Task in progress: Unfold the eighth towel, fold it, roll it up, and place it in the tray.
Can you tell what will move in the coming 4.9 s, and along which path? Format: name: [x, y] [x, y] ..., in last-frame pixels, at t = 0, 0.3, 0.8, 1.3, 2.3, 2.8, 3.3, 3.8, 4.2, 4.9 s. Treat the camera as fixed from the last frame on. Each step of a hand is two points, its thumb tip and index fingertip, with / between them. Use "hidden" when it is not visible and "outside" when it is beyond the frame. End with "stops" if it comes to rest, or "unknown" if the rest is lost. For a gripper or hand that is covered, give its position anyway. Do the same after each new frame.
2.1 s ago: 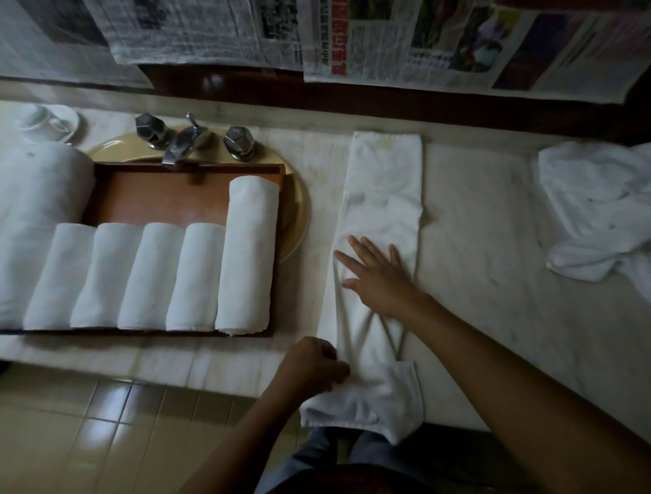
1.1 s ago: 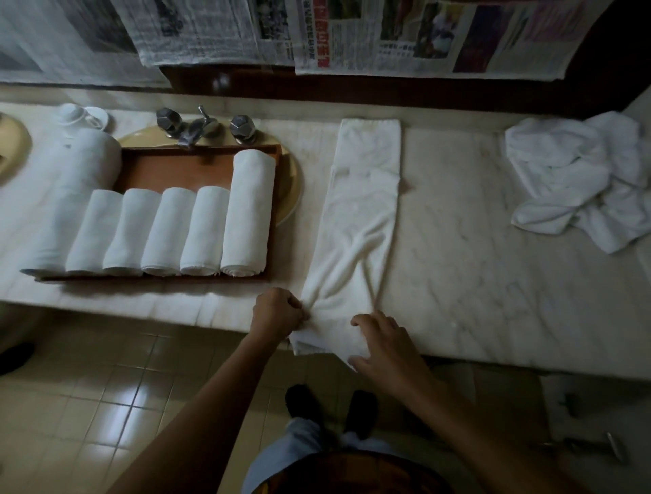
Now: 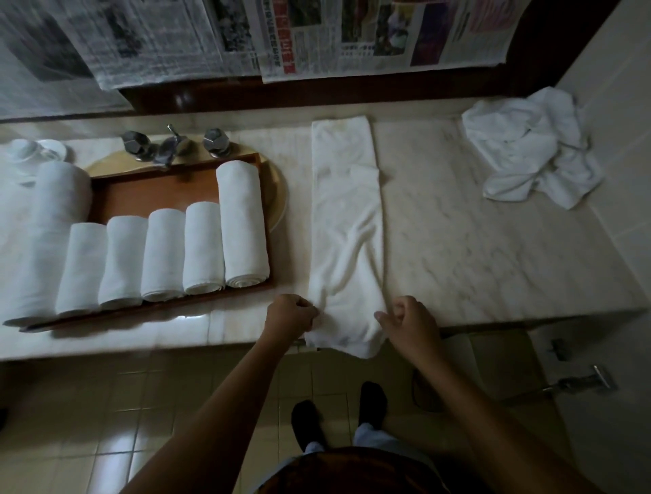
white hand towel with yellowish stain: [348, 230] [348, 230] [352, 230] [353, 228] [355, 227] [357, 229] [358, 233] [358, 240] [358, 238] [356, 233]
left hand: [314, 312]/[313, 319] [313, 315]/[313, 318] [317, 317]/[315, 318] [314, 315]/[315, 322] [320, 303]/[318, 312] [325, 288]/[322, 295] [331, 280]/[325, 287] [321, 292]/[315, 292] [366, 273]/[354, 251] [368, 278]/[360, 249]
right hand: [378, 313]/[391, 311] [380, 310]/[389, 311] [381, 318]/[402, 301] [391, 296]/[388, 302] [393, 288]/[396, 288] [395, 278]/[398, 277] [395, 273]/[400, 277] [393, 282]/[401, 283] [344, 230]/[335, 214] [325, 188]/[322, 166]

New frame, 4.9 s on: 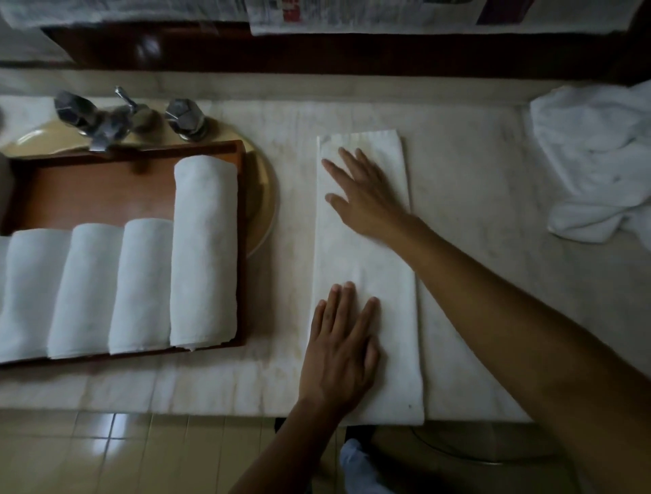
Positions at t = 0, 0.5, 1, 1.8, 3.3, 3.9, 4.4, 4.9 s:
white hand towel with yellowish stain: [364, 270] [365, 262] [365, 263] [364, 239] [365, 247] [365, 262] [363, 258] [363, 253]
left hand: [375, 340]/[368, 297] [388, 350]/[377, 304] [386, 345]/[374, 298] [394, 352]/[387, 310] [322, 363]/[310, 369] [315, 388]/[305, 393] [325, 388]/[317, 342] [329, 338]/[314, 294]
right hand: [329, 198]/[328, 165] [345, 167]/[337, 147] [336, 239]/[329, 212] [348, 195]/[343, 167] [411, 383]/[406, 377] [414, 405]/[402, 398] [397, 405]/[413, 356] [405, 340]/[416, 300]

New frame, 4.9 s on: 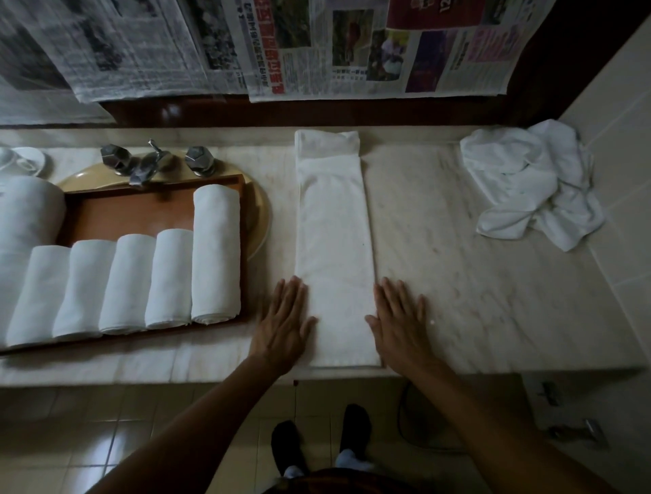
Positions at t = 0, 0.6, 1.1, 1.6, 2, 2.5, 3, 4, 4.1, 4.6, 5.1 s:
white hand towel with yellowish stain: [336, 252] [333, 254] [335, 264] stops
left hand: [311, 316]/[299, 285] [318, 355]/[321, 327] [289, 381]/[310, 373] [297, 361]/[303, 358] [303, 364]/[314, 360] [287, 388]/[305, 373] [302, 370]/[309, 366] [297, 376]/[306, 365] [295, 371]/[305, 362] [300, 352]/[303, 348] [303, 382]/[322, 334]
right hand: [371, 316]/[379, 287] [361, 351]/[360, 326] [375, 382]/[365, 379] [365, 364]/[368, 344] [372, 371]/[353, 366] [367, 376]/[354, 366] [368, 364]/[356, 360] [371, 372]/[354, 354] [373, 370]/[354, 355] [368, 385]/[348, 362] [368, 381]/[340, 335]

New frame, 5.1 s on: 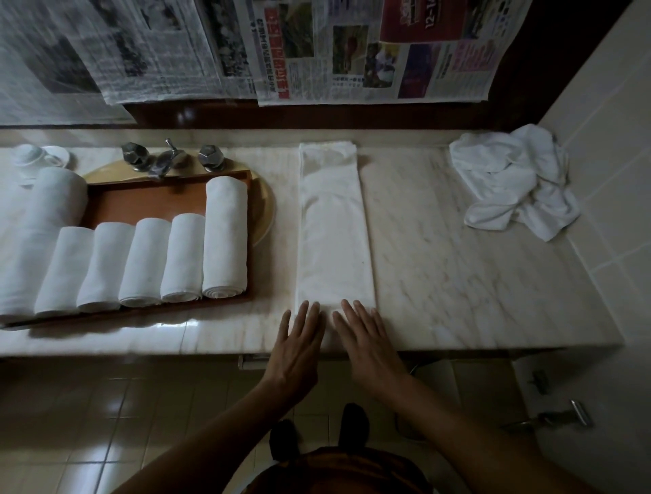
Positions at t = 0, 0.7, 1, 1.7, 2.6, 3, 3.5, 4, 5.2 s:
white hand towel with yellowish stain: [334, 247] [335, 250] [335, 245] [335, 241] [335, 255] [336, 253] [335, 245] [334, 266] [333, 255]
left hand: [303, 353]/[321, 308] [297, 350]/[314, 326] [305, 328]/[307, 326] [313, 344]/[320, 303] [310, 343]/[313, 334] [313, 334]/[312, 310] [328, 332]/[325, 292] [318, 361]/[318, 334] [321, 328]/[326, 291]
right hand: [363, 354]/[337, 311] [364, 352]/[349, 336] [365, 341]/[352, 328] [357, 344]/[341, 304] [351, 349]/[352, 335] [356, 373]/[344, 323] [350, 330]/[344, 293] [367, 355]/[345, 325] [352, 335]/[342, 294]

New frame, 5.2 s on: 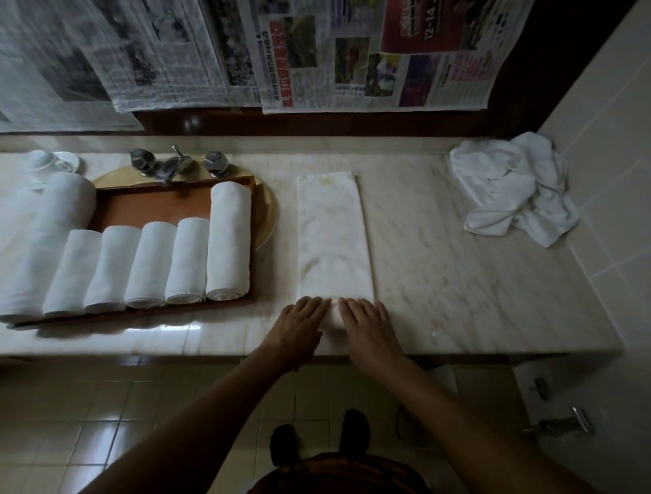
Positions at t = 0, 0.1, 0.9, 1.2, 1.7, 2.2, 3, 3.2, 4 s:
white hand towel with yellowish stain: [334, 259] [334, 259] [333, 274] [332, 270] [330, 263] [333, 286] [333, 278] [333, 277] [332, 294]
left hand: [322, 331]/[326, 294] [321, 330]/[324, 296] [312, 335]/[308, 328] [317, 373]/[325, 327] [327, 325]/[323, 293] [316, 334]/[312, 334] [313, 354]/[321, 310] [319, 331]/[324, 294] [311, 327]/[305, 321]
right hand: [352, 338]/[343, 298] [353, 333]/[341, 298] [363, 375]/[340, 332] [362, 362]/[339, 315] [346, 329]/[336, 288] [348, 337]/[350, 328] [357, 346]/[335, 309] [349, 331]/[335, 296] [347, 332]/[343, 307]

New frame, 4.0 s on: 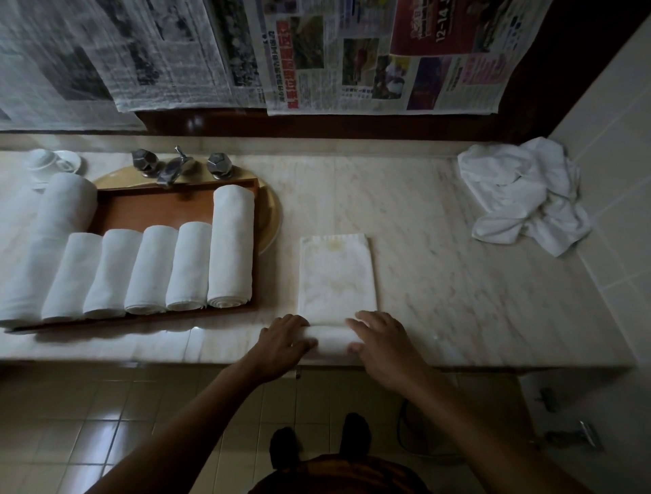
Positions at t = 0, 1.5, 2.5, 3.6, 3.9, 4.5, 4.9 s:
white hand towel with yellowish stain: [337, 304] [340, 320] [339, 309] [343, 330] [342, 324] [340, 323] [338, 318]
left hand: [314, 338]/[308, 330] [325, 353]/[319, 333] [321, 315]/[310, 310] [324, 351]/[325, 323] [329, 335]/[330, 308] [324, 320]/[313, 316] [323, 301]/[304, 317]
right hand: [351, 343]/[348, 317] [342, 355]/[349, 326] [341, 337]/[339, 306] [351, 353]/[341, 313] [354, 372]/[345, 325] [343, 329]/[345, 308] [348, 346]/[339, 300]

